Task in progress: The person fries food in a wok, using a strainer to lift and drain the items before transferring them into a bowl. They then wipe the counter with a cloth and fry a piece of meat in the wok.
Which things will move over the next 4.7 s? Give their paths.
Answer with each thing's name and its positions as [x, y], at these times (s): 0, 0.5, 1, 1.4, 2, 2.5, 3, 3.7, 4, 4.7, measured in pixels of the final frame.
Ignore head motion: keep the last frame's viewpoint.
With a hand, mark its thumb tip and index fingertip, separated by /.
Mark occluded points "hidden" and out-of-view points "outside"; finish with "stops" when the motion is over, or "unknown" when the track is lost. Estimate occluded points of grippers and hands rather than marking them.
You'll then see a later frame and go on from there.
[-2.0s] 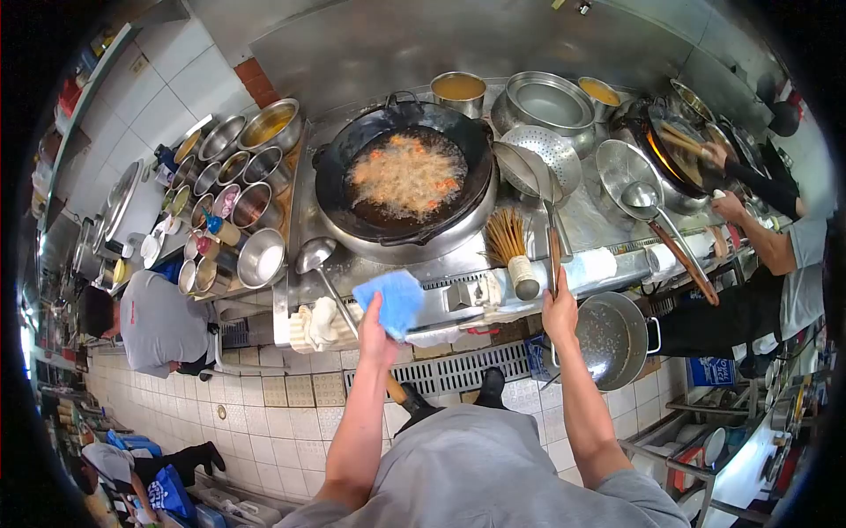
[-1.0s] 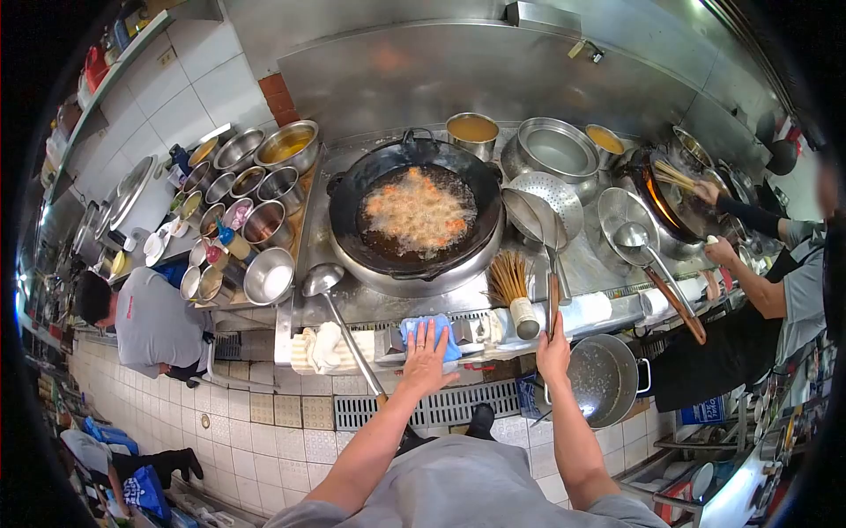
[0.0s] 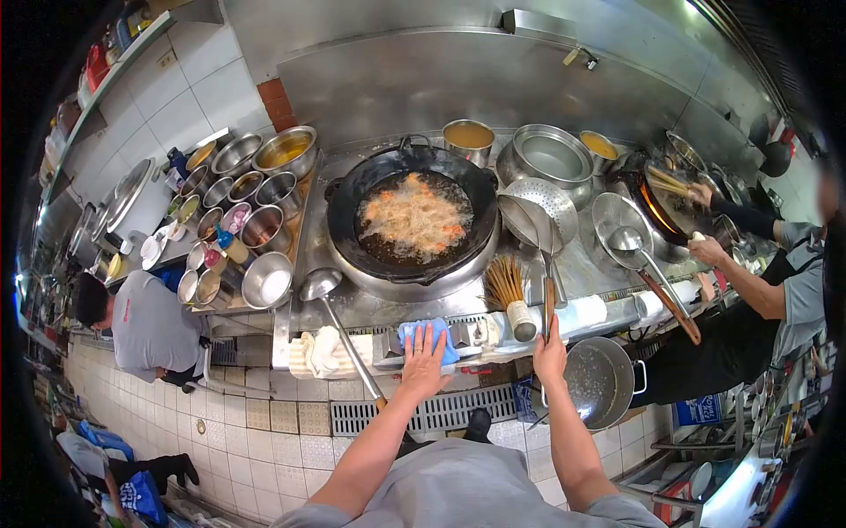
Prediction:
wire mesh strainer with wooden handle: [530, 223] [529, 223] [530, 222] [529, 222] [533, 225] [538, 229] [538, 229] [538, 229] [538, 229] [523, 157]
right hand: [540, 337]/[559, 316] [540, 337]/[559, 315] [541, 336]/[559, 315] [541, 336]/[559, 315] [547, 341]/[564, 315] [480, 521]/[525, 490] outside/[448, 512] [438, 472]/[488, 464] [549, 328]/[553, 337] [544, 332]/[545, 318]

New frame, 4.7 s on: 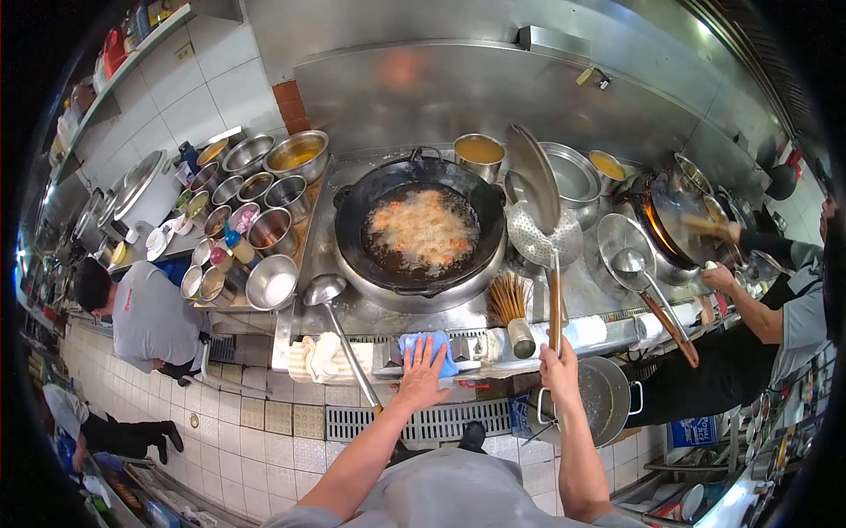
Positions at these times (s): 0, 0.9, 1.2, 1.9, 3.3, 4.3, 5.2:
wire mesh strainer with wooden handle: [533, 178] [496, 138] [503, 135] [444, 192] [346, 231] [460, 196] [407, 206]
fried meat pieces: [422, 230] [422, 230] [422, 230] [411, 233] [386, 242] [401, 236] [380, 239]
left hand: [448, 391]/[442, 346] [500, 411]/[493, 389] [499, 407]/[488, 382] [497, 409]/[487, 383] [361, 479]/[352, 473] [369, 492]/[365, 494] [369, 490]/[365, 492]
right hand: [543, 350]/[545, 337] [527, 244]/[534, 226] [548, 234]/[554, 208] [505, 272]/[506, 273] [486, 402]/[497, 364] [512, 334]/[524, 310] [492, 329]/[487, 312]

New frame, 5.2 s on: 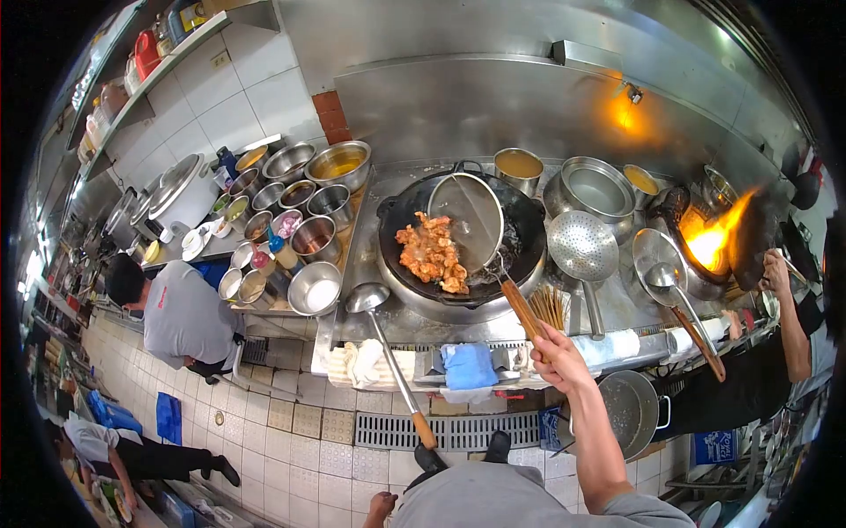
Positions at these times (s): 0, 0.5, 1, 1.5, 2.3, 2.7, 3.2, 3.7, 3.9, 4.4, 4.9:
wire mesh strainer with wooden handle: [465, 220] [447, 229] [489, 201] [501, 161] [437, 230] [436, 240] [452, 225] [453, 226] [466, 227] [476, 210] [495, 194]
fried meat pieces: [431, 251] [441, 260] [446, 255] [446, 255] [453, 252] [451, 251] [455, 249] [459, 247] stops
right hand: [537, 339]/[532, 323] [536, 376]/[542, 344] [552, 352]/[555, 325] [554, 283]/[562, 258] [519, 355]/[520, 338] [515, 364]/[519, 344] [523, 358]/[530, 341] [524, 357]/[532, 333] [528, 345]/[535, 325] [525, 328]/[532, 311] [531, 313]/[538, 298]

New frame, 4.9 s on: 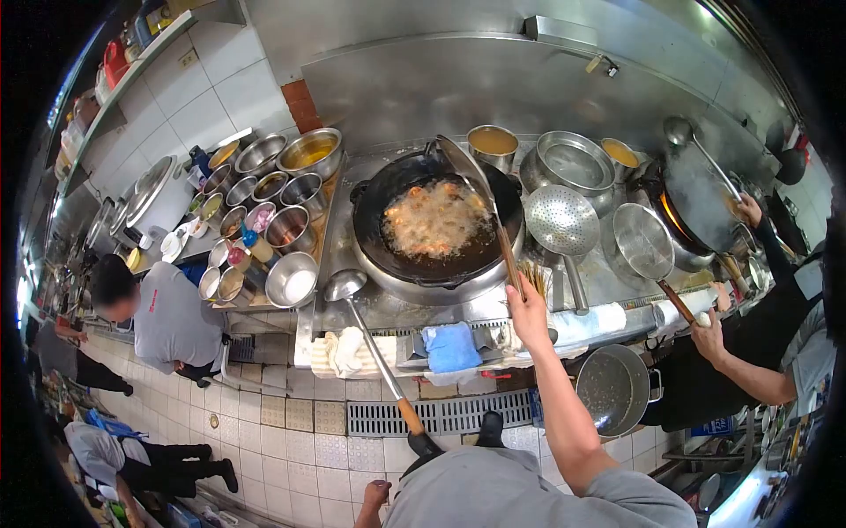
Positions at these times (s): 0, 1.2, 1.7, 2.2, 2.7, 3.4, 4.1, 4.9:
wire mesh strainer with wooden handle: [465, 170] [449, 217] [443, 212] [442, 200] [478, 181] [414, 190] [407, 230] [411, 236]
fried meat pieces: [434, 219] [408, 227] [407, 230] [408, 232] [420, 225] [414, 239] [375, 261] [381, 251]
right hand: [510, 290]/[516, 274] [507, 311]/[502, 321] [504, 321]/[500, 325] [501, 312]/[498, 300] [514, 271]/[514, 269] [514, 283]/[506, 268] [541, 329]/[538, 303] unknown

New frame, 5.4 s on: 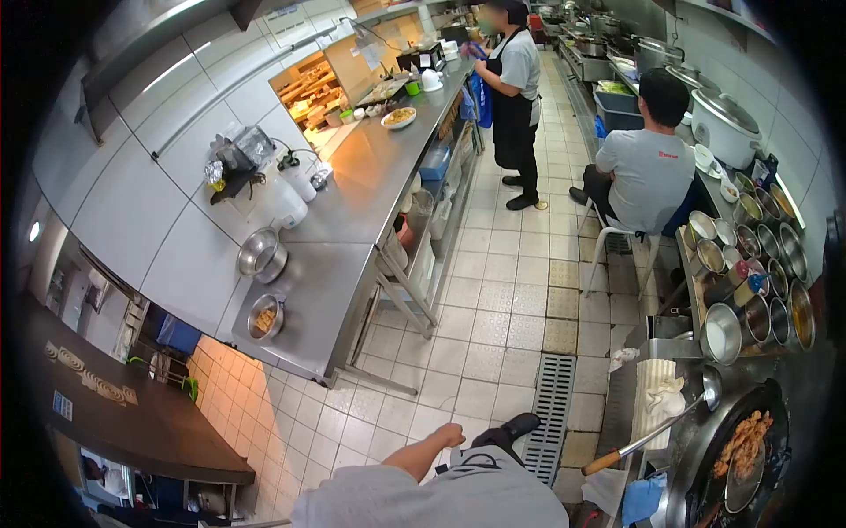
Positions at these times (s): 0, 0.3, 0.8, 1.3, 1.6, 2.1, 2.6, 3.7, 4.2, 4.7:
wire mesh strainer with wooden handle: [744, 475] [750, 473] [754, 500] hidden hidden hidden [758, 483] hidden hidden [753, 486]
fried meat pieces: [743, 444] [745, 448] [760, 461] hidden hidden hidden hidden hidden hidden hidden
left hand: [462, 441]/[457, 438] [470, 432]/[464, 428] [487, 419]/[485, 410] [511, 414]/[511, 410] [520, 418]/[522, 412] [504, 420]/[501, 412] [494, 413]/[493, 406] [507, 411]/[506, 413] [502, 412]/[504, 412] [500, 407]/[503, 404]
right hand: outside/[699, 527] outside/[706, 516] outside unknown

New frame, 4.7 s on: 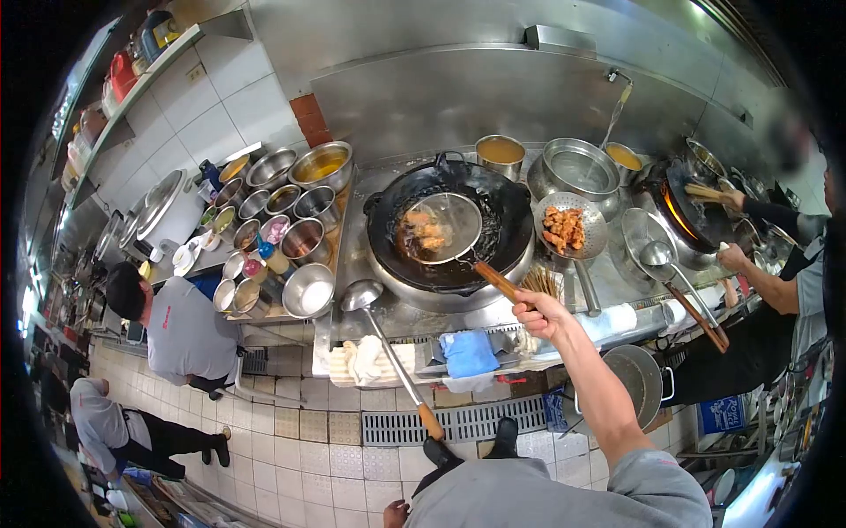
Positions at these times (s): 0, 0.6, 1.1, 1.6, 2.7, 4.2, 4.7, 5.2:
wire mesh strainer with wooden handle: [443, 228] [605, 200] [642, 201] [646, 178] outside outside outside [649, 399]
perforated metal skimmer: [570, 226] [570, 226] [580, 222] [593, 231] outside outside [630, 306] [590, 239]
fried meat pieces: [563, 228] [576, 218] [581, 226] [601, 231] outside hidden hidden hidden
left hand: [405, 503]/[402, 499] [475, 404]/[477, 388] [601, 301]/[585, 280] [595, 288]/[592, 289] outside outside [588, 384]/[585, 385] [607, 288]/[605, 290]
right hand: [518, 295]/[513, 292] [627, 323]/[626, 306] [655, 315]/[661, 300] [659, 325]/[673, 303] outside outside outside [584, 521]/[588, 526]

